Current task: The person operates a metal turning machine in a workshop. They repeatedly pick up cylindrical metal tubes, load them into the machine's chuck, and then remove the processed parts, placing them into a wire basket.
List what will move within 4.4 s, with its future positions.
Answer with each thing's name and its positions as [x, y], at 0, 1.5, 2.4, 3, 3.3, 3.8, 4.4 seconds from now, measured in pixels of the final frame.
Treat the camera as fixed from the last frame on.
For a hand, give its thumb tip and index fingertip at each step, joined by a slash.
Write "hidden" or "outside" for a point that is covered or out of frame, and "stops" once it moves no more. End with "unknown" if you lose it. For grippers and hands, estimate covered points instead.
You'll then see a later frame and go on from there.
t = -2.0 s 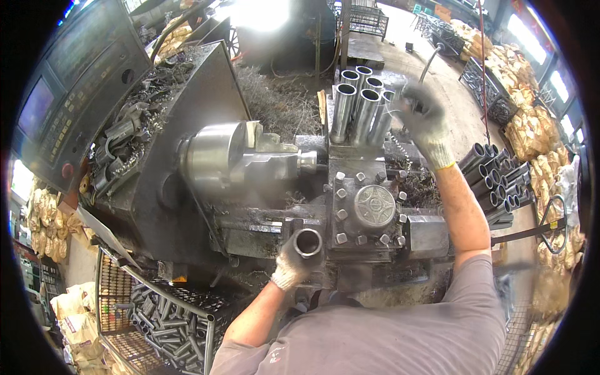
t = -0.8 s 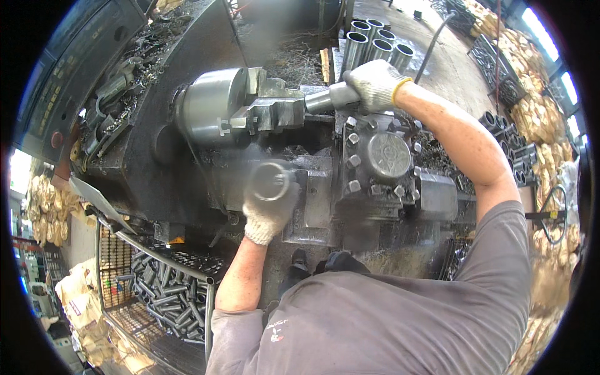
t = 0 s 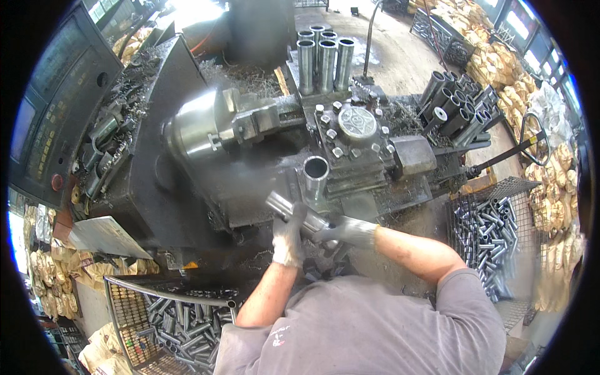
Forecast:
flared steel tube: [300, 215] [378, 196] stops
flared steel tube: [315, 178] [262, 207] [291, 112] [280, 110] [288, 107] stops
split steel clamping sleeve: [309, 220] [277, 197] hidden hidden hidden hidden hidden
left hand: [300, 204]/[294, 203] [230, 203]/[258, 187] [237, 152]/[226, 117] [180, 276]/[188, 279] [177, 275]/[188, 274] [92, 145]/[71, 138] [283, 281]/[278, 277]
right hand: [314, 239]/[313, 232] [279, 213]/[290, 199] [309, 125]/[301, 111] [288, 125]/[290, 115] [298, 115]/[298, 94] [441, 159]/[440, 148] [405, 198]/[402, 176]

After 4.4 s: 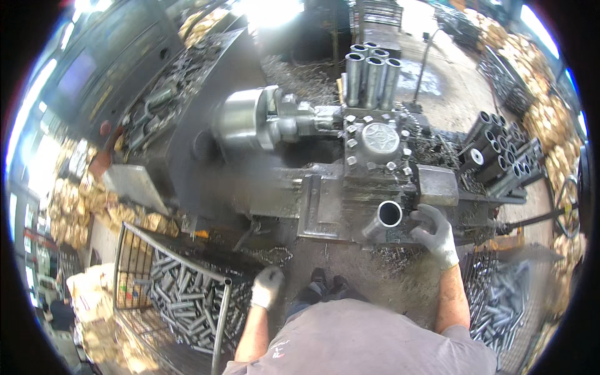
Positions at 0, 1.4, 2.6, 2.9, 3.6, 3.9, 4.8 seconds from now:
flared steel tube: [382, 220] outside outside stops
left hand: [281, 275]/[279, 270] outside outside unknown
right hand: [415, 231]/[420, 209] outside outside outside outside unknown

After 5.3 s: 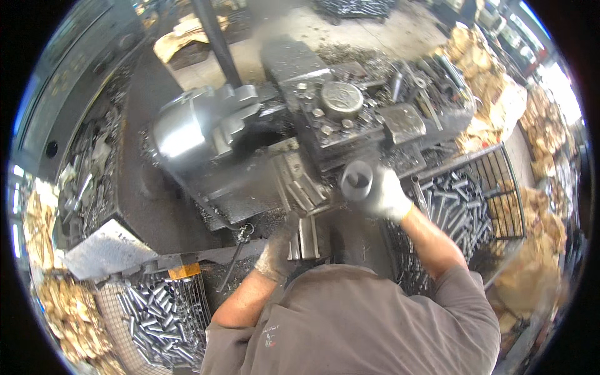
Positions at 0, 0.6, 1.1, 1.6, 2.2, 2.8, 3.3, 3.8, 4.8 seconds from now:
flared steel tube: [357, 183] [258, 175] [284, 81] [264, 98] [254, 103] [262, 94] hidden hidden hidden
split steel clamping sleeve: [304, 239] [256, 172] [289, 79] hidden hidden hidden hidden hidden hidden
left hand: [286, 210]/[313, 211] [237, 185]/[248, 166] [266, 175]/[260, 166] [195, 285]/[200, 281] [187, 285]/[194, 280] [121, 87]/[96, 69] [261, 260]/[253, 257] [465, 346]/[460, 342] outside
right hand: [349, 193]/[350, 175] [272, 202]/[274, 179] [310, 77]/[301, 67] [284, 111]/[276, 100] [277, 101]/[268, 87] [347, 202]/[338, 192] [309, 255]/[299, 249] [294, 325]/[294, 321] [205, 350]/[207, 347]

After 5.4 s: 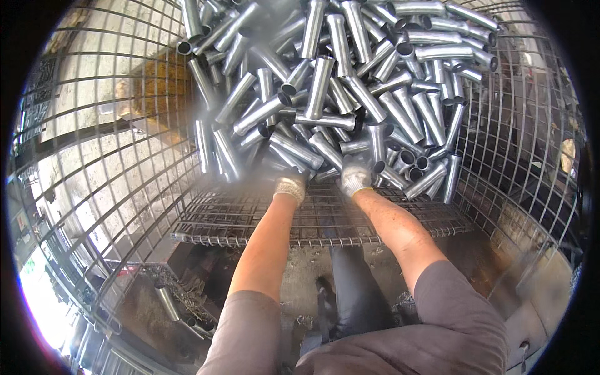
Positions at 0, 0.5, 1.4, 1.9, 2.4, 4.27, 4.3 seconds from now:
flared steel tube: hidden [266, 167] outside outside stops
flared steel tube: hidden [353, 161] outside outside stops
left hand: [301, 184]/[306, 168] [283, 180]/[282, 164] outside outside outside outside outside
right hand: [342, 175]/[350, 161] [363, 196]/[363, 186] outside outside outside outside outside

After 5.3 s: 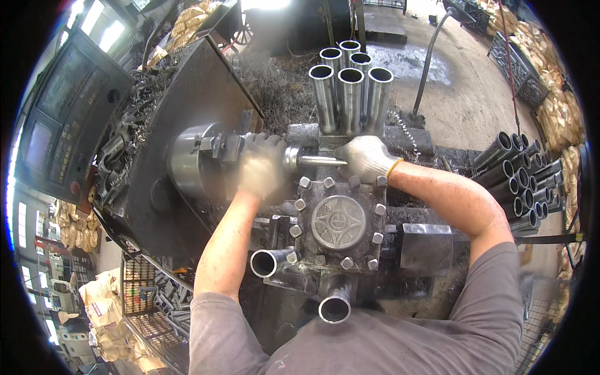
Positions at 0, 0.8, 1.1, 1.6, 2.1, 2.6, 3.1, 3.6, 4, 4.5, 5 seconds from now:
steel plug gauge with disc head: [317, 160] [360, 154] [360, 66] [325, 142] [312, 162] [317, 160] [432, 131] [474, 202] stops
curly metal shaving: [406, 133] [406, 133] [406, 133] [406, 133] [406, 133] [406, 133] [406, 133] [406, 133] [406, 133] [436, 95] hidden
left hand: [282, 163]/[282, 149] [280, 162]/[284, 142] [327, 151]/[322, 121] [293, 167]/[281, 111] [280, 166]/[286, 145] [280, 165]/[287, 144] [270, 165]/[277, 149] [275, 160]/[281, 145] [222, 144]/[205, 126] [228, 148]/[209, 132] [225, 148]/[211, 136]
right hand: [340, 175]/[347, 165] [386, 167]/[389, 165] [341, 113]/[346, 119] [352, 158]/[355, 149] [343, 174]/[344, 166] [341, 173]/[340, 164] [433, 168]/[439, 163] [452, 206]/[457, 203] [428, 178]/[445, 161] [430, 46]/[439, 56] [368, 90]/[370, 87]

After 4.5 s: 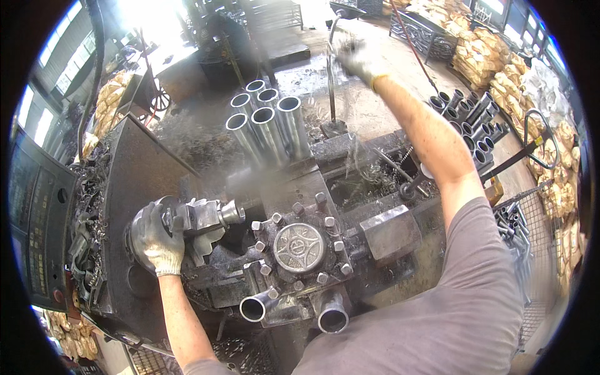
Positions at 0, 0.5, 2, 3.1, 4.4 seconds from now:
flared steel tube: [230, 214] [230, 214] [263, 321] [399, 236] [399, 236]
flared steel tube: [261, 304] [261, 304] [261, 304] [227, 311] [244, 199]
left hand: [181, 215]/[159, 205] [178, 216]/[162, 209] [265, 312]/[262, 302] [198, 301]/[211, 281] [254, 268]/[249, 260]
right hand: [332, 56]/[342, 62] [286, 119]/[288, 115] [289, 339]/[297, 322] [407, 288]/[412, 270] [275, 183]/[258, 168]

